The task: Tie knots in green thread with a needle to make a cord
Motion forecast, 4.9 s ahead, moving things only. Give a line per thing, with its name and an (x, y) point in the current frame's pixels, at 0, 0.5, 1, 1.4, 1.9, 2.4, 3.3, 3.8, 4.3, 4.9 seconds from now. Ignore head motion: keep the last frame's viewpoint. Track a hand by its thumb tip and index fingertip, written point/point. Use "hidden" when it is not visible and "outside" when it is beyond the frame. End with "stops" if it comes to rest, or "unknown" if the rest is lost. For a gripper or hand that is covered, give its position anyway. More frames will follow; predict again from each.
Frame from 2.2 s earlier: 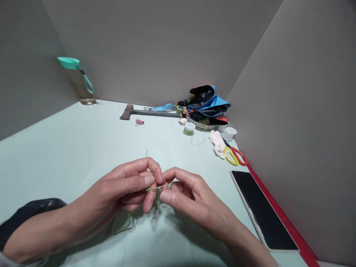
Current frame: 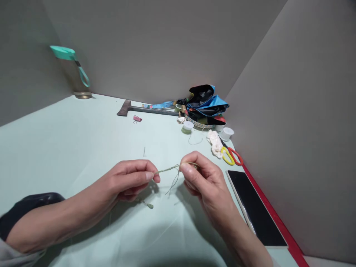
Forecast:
green thread: (164, 171) (160, 168) (153, 154) (137, 163) (152, 192) (163, 176) (161, 174) (161, 177) (159, 182) (159, 177)
left hand: (163, 172)/(158, 186) (165, 170)/(152, 187) (151, 157)/(143, 168) (114, 168)/(101, 183) (155, 177)/(148, 189) (169, 173)/(156, 190) (166, 166)/(158, 174) (165, 165)/(161, 156) (165, 179)/(155, 188) (169, 174)/(153, 181)
right hand: (171, 162)/(182, 176) (183, 150)/(186, 160) (193, 143)/(190, 143) (186, 145)/(184, 150) (155, 180)/(160, 186) (162, 170)/(160, 180) (168, 172)/(166, 189) (168, 167)/(168, 182) (167, 165)/(169, 180) (177, 158)/(173, 171)

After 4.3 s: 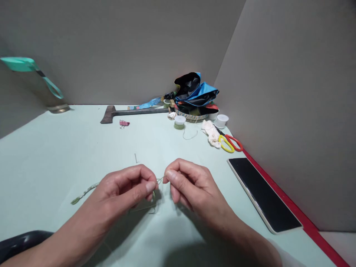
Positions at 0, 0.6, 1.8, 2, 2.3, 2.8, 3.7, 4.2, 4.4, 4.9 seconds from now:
green thread: (154, 193) (152, 189) (154, 189) (147, 202) (147, 204) (144, 191) (154, 208) (146, 205) (146, 206) (149, 198)
left hand: (160, 188)/(152, 199) (163, 182)/(149, 193) (164, 178)/(157, 194) (168, 181)/(163, 191) (169, 183)/(161, 193) (161, 172)/(158, 172) (167, 190)/(155, 207) (173, 190)/(154, 199) (170, 184)/(154, 196) (169, 184)/(158, 192)
right hand: (159, 172)/(165, 188) (168, 163)/(168, 178) (167, 163)/(167, 174) (166, 164)/(165, 176) (164, 164)/(164, 176) (154, 189)/(156, 206) (167, 167)/(170, 180) (170, 156)/(167, 161) (177, 157)/(176, 157) (158, 186)/(158, 191)

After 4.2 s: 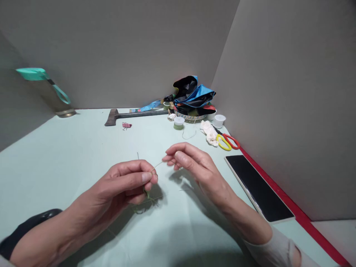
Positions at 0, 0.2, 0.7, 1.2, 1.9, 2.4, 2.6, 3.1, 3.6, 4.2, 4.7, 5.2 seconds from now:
green thread: (147, 191) (147, 193) (150, 189) (150, 190) (149, 194) (147, 199) (148, 197) (151, 188) (151, 181) (153, 183) (152, 189) (152, 194)
left hand: (170, 178)/(154, 188) (167, 174)/(154, 186) (167, 176)/(158, 184) (166, 179)/(157, 188) (169, 187)/(156, 193) (170, 183)/(151, 190) (169, 179)/(155, 186) (163, 173)/(160, 179) (159, 170)/(155, 185) (160, 171)/(154, 180) (163, 178)/(156, 184) (163, 173)/(158, 187)
right hand: (168, 151)/(166, 156) (174, 152)/(174, 153) (158, 179)/(158, 183) (164, 184)/(165, 185) (146, 187)/(156, 175) (157, 191)/(151, 179) (152, 192)/(155, 176) (156, 169)/(162, 178) (138, 180)/(157, 190) (150, 179)/(159, 180) (157, 173)/(164, 180) (160, 173)/(164, 180)

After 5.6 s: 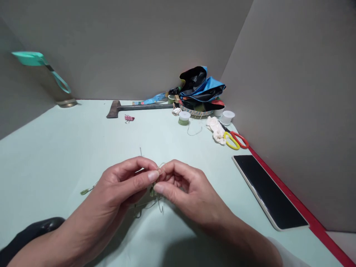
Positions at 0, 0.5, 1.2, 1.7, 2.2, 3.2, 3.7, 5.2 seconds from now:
green thread: (153, 191) (155, 193) (144, 184) (144, 183) (157, 182) (163, 188) (158, 186) (167, 192)
left hand: (172, 181)/(161, 179) (172, 180)/(160, 185) (161, 166)/(150, 171) (159, 163)/(150, 170) (159, 170)/(160, 181) (169, 176)/(165, 188) (176, 179)/(164, 183) (182, 185)/(168, 194)
right hand: (140, 190)/(156, 185) (153, 190)/(159, 198) (156, 190)/(146, 206) (156, 180)/(163, 195) (156, 183)/(166, 194) (143, 192)/(160, 166) (157, 174)/(166, 167) (171, 148)/(183, 153)

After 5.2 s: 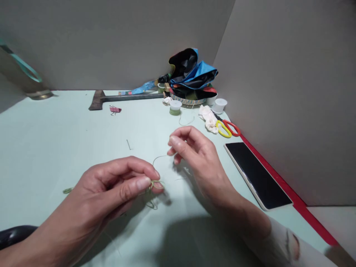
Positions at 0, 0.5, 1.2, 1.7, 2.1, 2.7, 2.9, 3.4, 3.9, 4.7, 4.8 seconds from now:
green thread: (152, 185) (144, 176) (145, 174) (144, 173) (145, 174) (146, 182) (145, 191) (145, 183) (151, 185) stops
left hand: (168, 177)/(155, 187) (152, 162)/(148, 169) (156, 163)/(148, 167) (148, 161)/(145, 165) (152, 168)/(149, 165) (154, 173)/(151, 184) (160, 176)/(152, 189) (150, 166)/(148, 181) (155, 169)/(150, 184) (165, 176)/(150, 191) (162, 176)/(148, 188)
right hand: (156, 138)/(170, 143) (145, 167)/(157, 177) (149, 165)/(158, 177) (151, 170)/(163, 187) (154, 166)/(157, 169) (149, 165)/(156, 156) (141, 177)/(153, 159) (135, 187)/(153, 166) (152, 171)/(138, 158) (154, 165)/(153, 178) (155, 161)/(150, 169)

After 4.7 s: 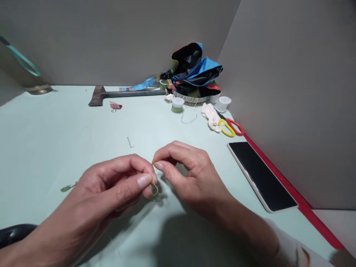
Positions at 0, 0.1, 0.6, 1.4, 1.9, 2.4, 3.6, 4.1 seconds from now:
green thread: (154, 187) (153, 186) (146, 181) (150, 184) (150, 182) (149, 181) (152, 186) (154, 186)
left hand: (168, 176)/(152, 191) (165, 176)/(150, 188) (157, 168)/(147, 178) (149, 174)/(149, 174) (159, 147)/(160, 149) (151, 171)/(140, 179) (167, 168)/(152, 179) (162, 172)/(149, 185)
right hand: (156, 163)/(155, 177) (157, 159)/(152, 168) (149, 172)/(154, 178) (158, 171)/(161, 187) (156, 167)/(169, 187) (155, 167)/(165, 179) (160, 161)/(162, 175) (158, 160)/(160, 173)

